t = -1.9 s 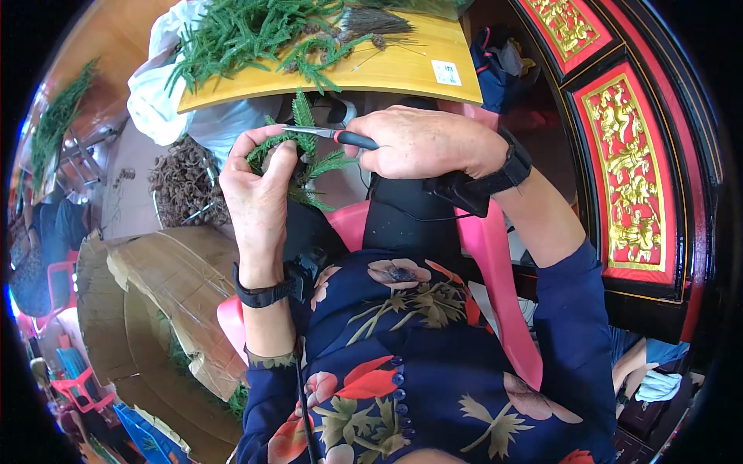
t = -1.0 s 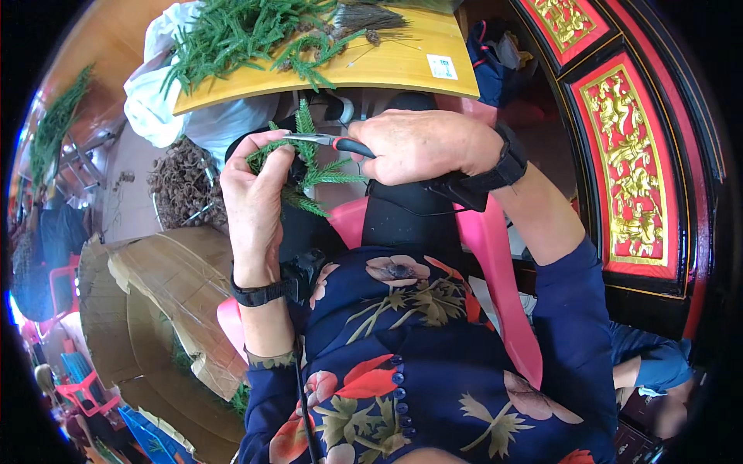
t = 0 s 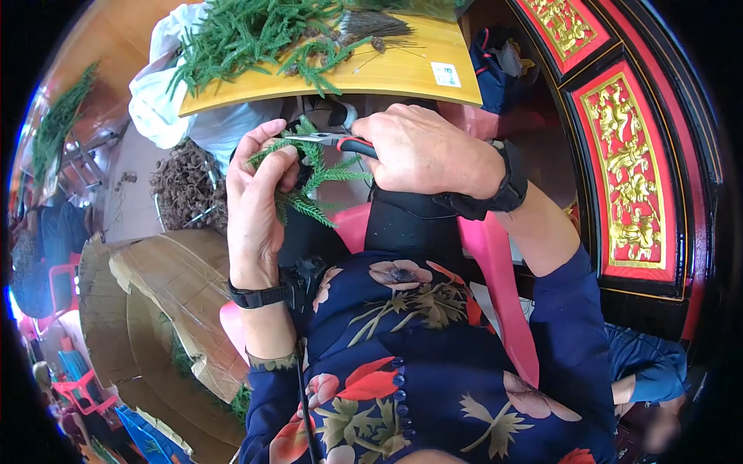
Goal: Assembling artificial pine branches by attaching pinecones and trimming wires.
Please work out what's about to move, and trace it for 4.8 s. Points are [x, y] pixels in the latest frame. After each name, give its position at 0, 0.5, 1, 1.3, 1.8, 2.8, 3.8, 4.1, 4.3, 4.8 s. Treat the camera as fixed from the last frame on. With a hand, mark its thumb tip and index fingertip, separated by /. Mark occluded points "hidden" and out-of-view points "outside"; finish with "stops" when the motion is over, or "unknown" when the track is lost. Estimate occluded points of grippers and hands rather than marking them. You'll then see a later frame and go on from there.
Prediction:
red and black pliers: [339, 142] [338, 134] [354, 129] [394, 11] [455, 35] [449, 55] stops
green artificial pine sprig: [306, 165] [309, 163] [315, 155] [325, 41] outside hidden hidden hidden hidden hidden
small brown pinecone: [378, 44] [378, 44] [378, 44] [378, 44] [378, 44] [382, 33] [303, 137] [292, 137] stops
thin brown wire: hidden hidden hidden hidden hidden hidden hidden [369, 53] [369, 53] [373, 73]
left hand: [289, 149]/[284, 126] [288, 150]/[284, 122] [307, 160]/[301, 132] [303, 146]/[267, 110] [317, 149]/[284, 115] [329, 157]/[318, 129] [280, 131]/[301, 125] [273, 131]/[295, 122] [273, 128]/[296, 121] [265, 131]/[285, 121]
right hand: [375, 159]/[374, 148] [371, 154]/[369, 145] [388, 153]/[386, 146] [398, 59]/[401, 58] [446, 45]/[455, 50] [376, 42]/[389, 42] [376, 81]/[359, 68] [371, 94]/[351, 75] [376, 98]/[353, 77] [364, 94]/[357, 88]

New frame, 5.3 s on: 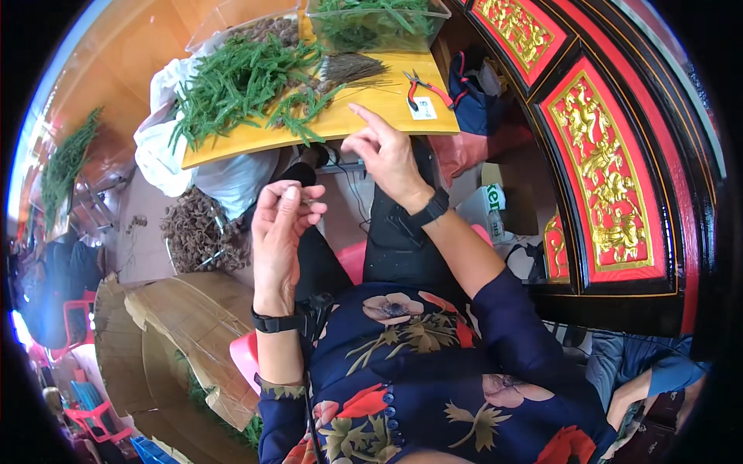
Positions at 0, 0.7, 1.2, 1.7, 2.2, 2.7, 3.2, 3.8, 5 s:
small brown pinecone: [301, 200] [302, 198] [293, 197] [293, 194] [294, 193] [306, 192] [329, 193] [324, 195] [321, 198]
thin brown wire: [348, 128] [335, 154] [319, 178] [314, 197] [314, 194] [317, 188] [325, 191] [289, 190] [319, 191]
left hand: [287, 185]/[299, 180] [291, 187]/[301, 192] [303, 194]/[303, 183] [303, 203]/[289, 176] [298, 201]/[285, 174] [300, 200]/[297, 175] [310, 199]/[312, 174] [286, 193]/[305, 176] [279, 190]/[305, 178]
right hand: [353, 142]/[346, 118] [335, 166]/[332, 154] [344, 182]/[338, 176] [342, 205]/[335, 192] [343, 202]/[337, 192] [345, 196]/[339, 187] [341, 197]/[344, 190] [337, 201]/[342, 196] [339, 189]/[336, 187]

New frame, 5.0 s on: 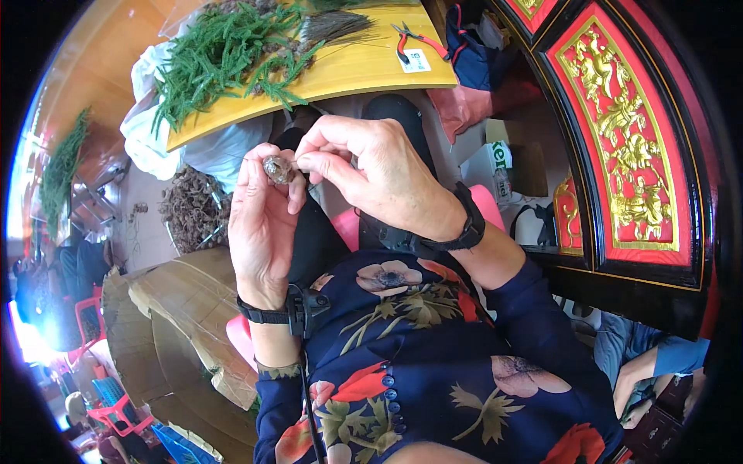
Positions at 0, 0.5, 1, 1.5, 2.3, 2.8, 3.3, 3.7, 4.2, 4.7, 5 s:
small brown pinecone: [279, 171] [280, 180] [296, 191] [302, 193] [307, 187] [292, 179] [301, 187] [303, 182] [291, 179] [301, 187] [309, 184]
thin brown wire: [290, 161] [294, 163] [305, 166] [278, 163] [298, 148] [293, 147] [300, 153] [305, 157] [311, 162] [294, 159] [300, 160]
left hand: [247, 165]/[275, 148] [249, 166]/[279, 160] [264, 174]/[295, 163] [284, 180]/[310, 175] [301, 172]/[317, 174] [283, 170]/[291, 177] [292, 181]/[304, 182] [293, 177]/[307, 183] [301, 172]/[299, 168] [301, 185]/[314, 185] [308, 184]/[318, 187]
right hand: [312, 157]/[309, 154] [311, 152]/[308, 149] [323, 149]/[324, 145] [306, 166]/[303, 166] [304, 164]/[303, 168] [309, 167]/[295, 157] [319, 170]/[295, 166] [320, 171]/[303, 165] [324, 151]/[315, 143] [327, 176]/[310, 172] [324, 171]/[317, 163]

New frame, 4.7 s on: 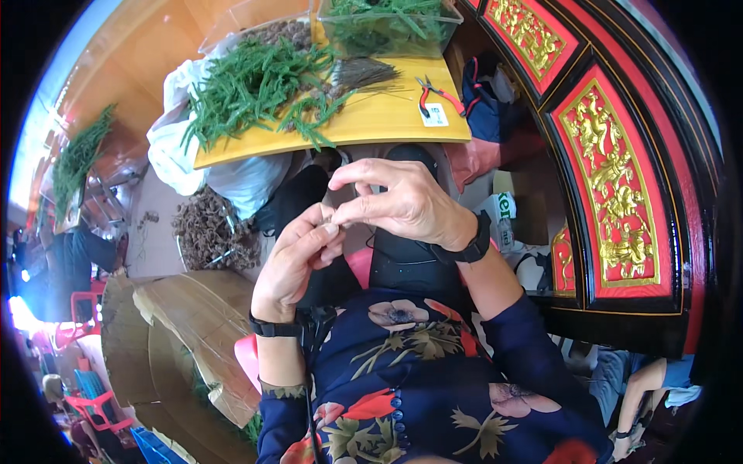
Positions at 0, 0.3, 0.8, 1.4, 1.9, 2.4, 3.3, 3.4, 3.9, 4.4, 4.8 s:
green artificial pine sprig: [311, 115] [311, 115] [311, 115] [315, 105] [282, 85] [311, 160] [343, 165] [348, 165] [342, 181] stops
small brown pinecone: [330, 223] [338, 221] [327, 198] [359, 161] [360, 170] [390, 190] [368, 203] [370, 204] [370, 203] [353, 216] [363, 222]
thin brown wire: [327, 197] [333, 198] [334, 180] [371, 135] [367, 141] [385, 160] [367, 175] [370, 176] [365, 179] [346, 197] [349, 201]
left hand: [331, 221]/[341, 223] [337, 221]/[345, 225] [341, 196]/[343, 196] [322, 134]/[311, 125] [279, 114]/[273, 109] [283, 188]/[280, 170] [315, 202]/[329, 178] [324, 202]/[335, 177] [327, 195]/[324, 181] stops
right hand: [355, 216]/[342, 210] [353, 211]/[349, 203] [340, 187]/[334, 188] [374, 146]/[368, 148] [374, 151]/[366, 154] [394, 161]/[390, 168] [372, 181]/[368, 184] [374, 181]/[370, 183] [371, 187]/[371, 184] [355, 202]/[357, 201] [361, 203]/[367, 199]

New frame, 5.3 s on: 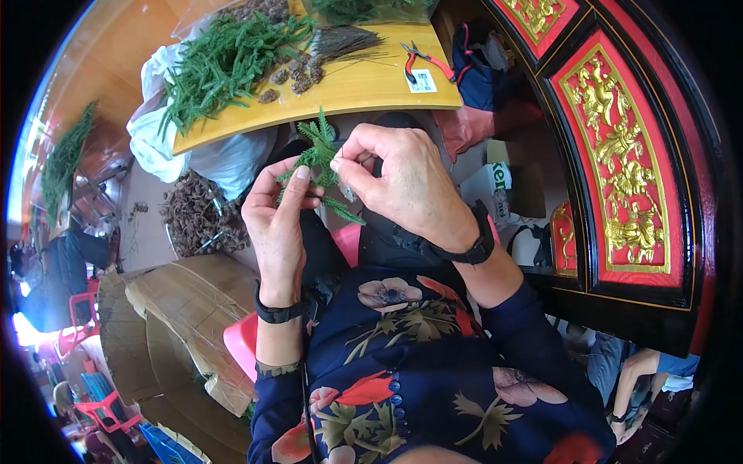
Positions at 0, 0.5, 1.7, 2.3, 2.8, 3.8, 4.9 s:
green artificial pine sprig: [320, 162] [328, 170] [317, 161] [309, 179] [309, 181] [304, 179] [284, 161]
small brown pinecone: [347, 189] [359, 183] hidden hidden hidden hidden [303, 185]
thin brown wire: [333, 160] [344, 149] hidden hidden hidden hidden hidden
left hand: [304, 169]/[303, 158] [304, 171]/[313, 171] [299, 169]/[304, 165] [284, 167]/[292, 167] [286, 171]/[303, 172] [277, 169]/[295, 170] [263, 176]/[273, 166]
right hand: [345, 161]/[351, 159] [354, 150]/[360, 151] [342, 174]/[353, 169] [332, 175]/[343, 172] [337, 176]/[345, 172] [335, 179]/[345, 178] [309, 203]/[302, 173]

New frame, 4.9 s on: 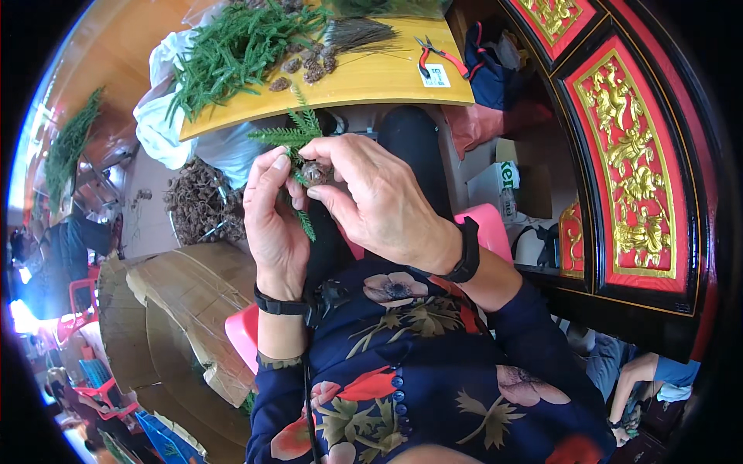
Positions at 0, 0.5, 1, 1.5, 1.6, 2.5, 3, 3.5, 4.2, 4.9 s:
green artificial pine sprig: [296, 148] [297, 149] [306, 144] [317, 160] [326, 165] [347, 190] [348, 205] [355, 200] [332, 218] [315, 207]
small brown pinecone: [315, 173] [317, 171] [327, 167] [333, 184] [335, 186] [344, 204] [337, 215] [335, 215] [303, 223] [289, 224]
thin brown wire: hidden hidden hidden [300, 154] [310, 152] [334, 163] [338, 168] [343, 172] hidden hidden
left hand: [273, 163]/[284, 154] [274, 166]/[289, 159] [288, 173]/[295, 157] [303, 171]/[303, 158] [314, 171]/[312, 157] [336, 175]/[341, 167] [343, 195]/[345, 185] [340, 180]/[347, 171] [310, 192]/[320, 186] [287, 188]/[298, 178]
right hand: [320, 192]/[315, 161] [332, 182]/[317, 154] [333, 181]/[321, 144] [331, 169]/[323, 128] [333, 165]/[329, 137] [345, 166]/[340, 160] [343, 199]/[332, 194] [355, 182]/[330, 173] [330, 191]/[324, 177] [314, 172]/[293, 161]

